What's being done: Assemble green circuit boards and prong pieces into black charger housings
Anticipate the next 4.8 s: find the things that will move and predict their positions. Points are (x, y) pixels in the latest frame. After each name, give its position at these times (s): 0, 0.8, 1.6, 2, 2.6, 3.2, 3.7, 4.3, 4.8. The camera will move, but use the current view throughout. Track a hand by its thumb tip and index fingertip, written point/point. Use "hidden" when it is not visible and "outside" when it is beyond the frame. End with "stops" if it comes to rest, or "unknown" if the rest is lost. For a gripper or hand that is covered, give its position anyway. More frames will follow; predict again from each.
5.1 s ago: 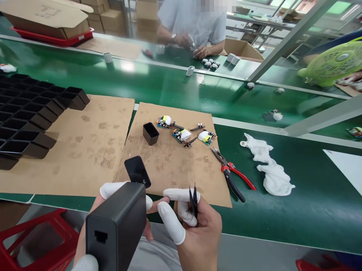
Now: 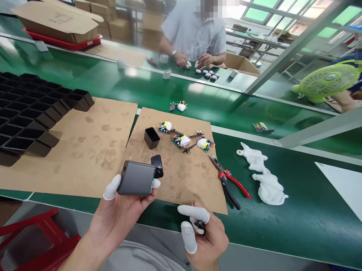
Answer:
black charger housing: (136, 178) (149, 184) (150, 187) (147, 186) (145, 192) (137, 184) (140, 189) (143, 191) (138, 179)
circuit board with black prong piece: (157, 166) (143, 160) (138, 163) (141, 165) (140, 170) (133, 161) (137, 163) (135, 167) (134, 155)
black tweezers: (199, 224) (192, 212) (182, 210) (174, 208) (170, 213) (171, 211) (166, 214) (162, 213) (183, 214)
left hand: (125, 169)/(141, 162) (153, 189)/(144, 172) (155, 196)/(142, 175) (147, 188)/(142, 174) (145, 191)/(144, 183) (139, 190)/(131, 175) (142, 195)/(135, 175) (142, 198)/(140, 180) (141, 183)/(132, 167)
right hand: (183, 213)/(178, 210) (184, 206)/(177, 195) (176, 201)/(171, 194) (160, 193)/(148, 185) (154, 200)/(150, 199) (163, 198)/(154, 198) (162, 203)/(150, 202) (156, 203)/(145, 207) (177, 197)/(170, 194)

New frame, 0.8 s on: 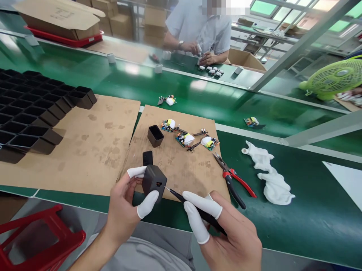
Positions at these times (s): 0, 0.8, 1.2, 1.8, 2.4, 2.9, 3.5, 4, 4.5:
black charger housing: (154, 183) (155, 186) (152, 185) (150, 191) (141, 183) (145, 187) (148, 190) (143, 178) (148, 173)
circuit board with black prong piece: (148, 159) (142, 162) (145, 163) (144, 168) (137, 159) (141, 162) (139, 166) (138, 154) (144, 147)
black tweezers: (197, 211) (186, 209) (178, 206) (174, 211) (175, 210) (170, 213) (166, 211) (187, 213) (204, 178)
left hand: (157, 188)/(149, 171) (160, 195)/(147, 174) (151, 187)/(147, 173) (150, 190)/(149, 181) (143, 189)/(136, 173) (146, 194)/(139, 174) (146, 197)/(144, 178) (146, 182)/(136, 165) (148, 173)/(139, 158)
right hand: (190, 206)/(183, 195) (182, 201)/(176, 193) (165, 192)/(153, 184) (159, 198)/(155, 198) (168, 197)/(159, 197) (167, 202)/(155, 201) (161, 202)/(150, 206) (182, 197)/(174, 193) (203, 176)/(203, 169)

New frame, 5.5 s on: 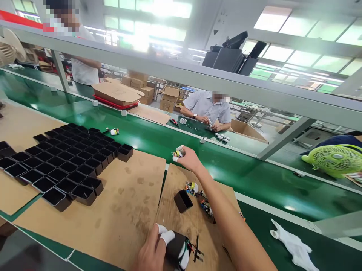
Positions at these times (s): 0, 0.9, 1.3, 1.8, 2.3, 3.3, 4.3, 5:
black charger housing: (176, 248) (179, 239) (185, 245) (182, 239) (181, 242) (180, 240) (181, 244) (187, 244)
circuit board with black prong piece: (191, 250) (189, 233) (194, 242) (188, 236) (186, 237) (184, 233) (183, 238) (191, 238)
circuit board with black prong piece: (178, 154) (172, 175) stops
left hand: (162, 259)/(169, 239) (187, 256)/(180, 238) (190, 269)/(188, 240) (179, 244)/(174, 237) (173, 245)/(173, 240) (171, 246)/(175, 239) (175, 250)/(174, 241) (176, 218)/(173, 228)
right hand: (172, 157)/(174, 153) (198, 246)/(202, 233) (201, 247)/(198, 229) (193, 254)/(189, 234) (192, 257)/(187, 240) (187, 257)/(183, 235) (191, 267)/(183, 246) (197, 260)/(188, 239)

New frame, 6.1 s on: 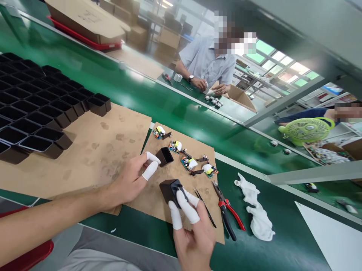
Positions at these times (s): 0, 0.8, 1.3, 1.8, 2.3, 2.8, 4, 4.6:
black charger housing: (171, 192) (164, 189) (165, 188) (188, 196) (182, 193) (211, 151) (189, 124) (189, 124)
circuit board with black prong piece: (176, 187) (167, 186) (167, 187) hidden hidden hidden hidden hidden
black charger housing: (164, 157) (164, 157) (164, 157) (164, 157) (164, 157) (164, 157) (160, 150) (166, 154)
circuit board with black prong piece: (176, 147) (176, 147) (176, 147) (176, 147) (176, 147) (176, 147) (176, 147) (193, 144)
left hand: (156, 161)/(158, 167) (157, 165)/(159, 169) (161, 179)/(162, 187) (155, 167)/(161, 168) (156, 168)/(161, 169) (169, 168)/(161, 154) (163, 157)/(159, 148) (167, 163)/(168, 147)
right hand: (176, 205)/(176, 191) (170, 202)/(165, 187) (171, 210)/(168, 191) (195, 201)/(188, 190) (183, 210)/(184, 197) (209, 153)/(214, 141) (175, 147)/(178, 140) (180, 143)/(188, 145)

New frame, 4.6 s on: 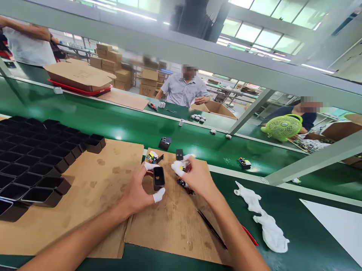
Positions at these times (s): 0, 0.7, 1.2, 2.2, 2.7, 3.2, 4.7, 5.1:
black charger housing: (158, 178) (171, 213) (170, 210) (170, 210) (169, 209) (171, 207) (180, 191) (176, 193)
circuit board with black prong piece: (180, 164) (185, 216) (181, 212) (176, 209) (175, 207) (173, 204) hidden hidden
left hand: (160, 187)/(159, 171) (173, 224)/(179, 197) (175, 227)/(180, 196) (179, 226)/(181, 199) (174, 221)/(174, 205) (172, 216)/(171, 201) (177, 201)/(174, 185) (175, 201)/(170, 184)
right hand: (169, 165)/(177, 165) (181, 241)/(182, 195) (175, 235)/(180, 195) (167, 232)/(172, 193) (169, 220)/(172, 195) (176, 208)/(176, 192) (181, 194)/(175, 188) (180, 194)/(175, 192)

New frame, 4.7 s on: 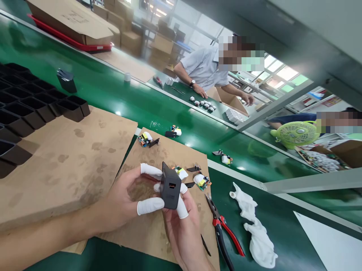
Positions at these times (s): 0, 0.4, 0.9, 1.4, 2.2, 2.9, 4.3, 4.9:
black tweezers: (205, 245) (205, 245) (206, 243) (206, 242) (184, 236) (168, 225) (201, 226) hidden
black charger housing: (171, 188) (166, 189) (159, 187) (159, 196) (155, 195) (150, 194) (155, 200) (149, 190)
circuit board with black prong piece: hidden hidden (156, 166) (158, 174) (148, 169) (144, 165) hidden hidden
left hand: (164, 202)/(164, 180) (161, 201)/(161, 176) (161, 195)/(155, 175) (162, 207)/(156, 181) (159, 209)/(153, 185) (153, 203)/(150, 189) (159, 211)/(152, 183) (156, 202)/(148, 179)
right hand: (172, 192)/(166, 182) (171, 190)/(164, 185) (176, 196)/(177, 195) (199, 235)/(196, 225) (176, 224)/(169, 229) (161, 207)/(153, 210) (194, 215)/(190, 205) (177, 220)/(181, 202)

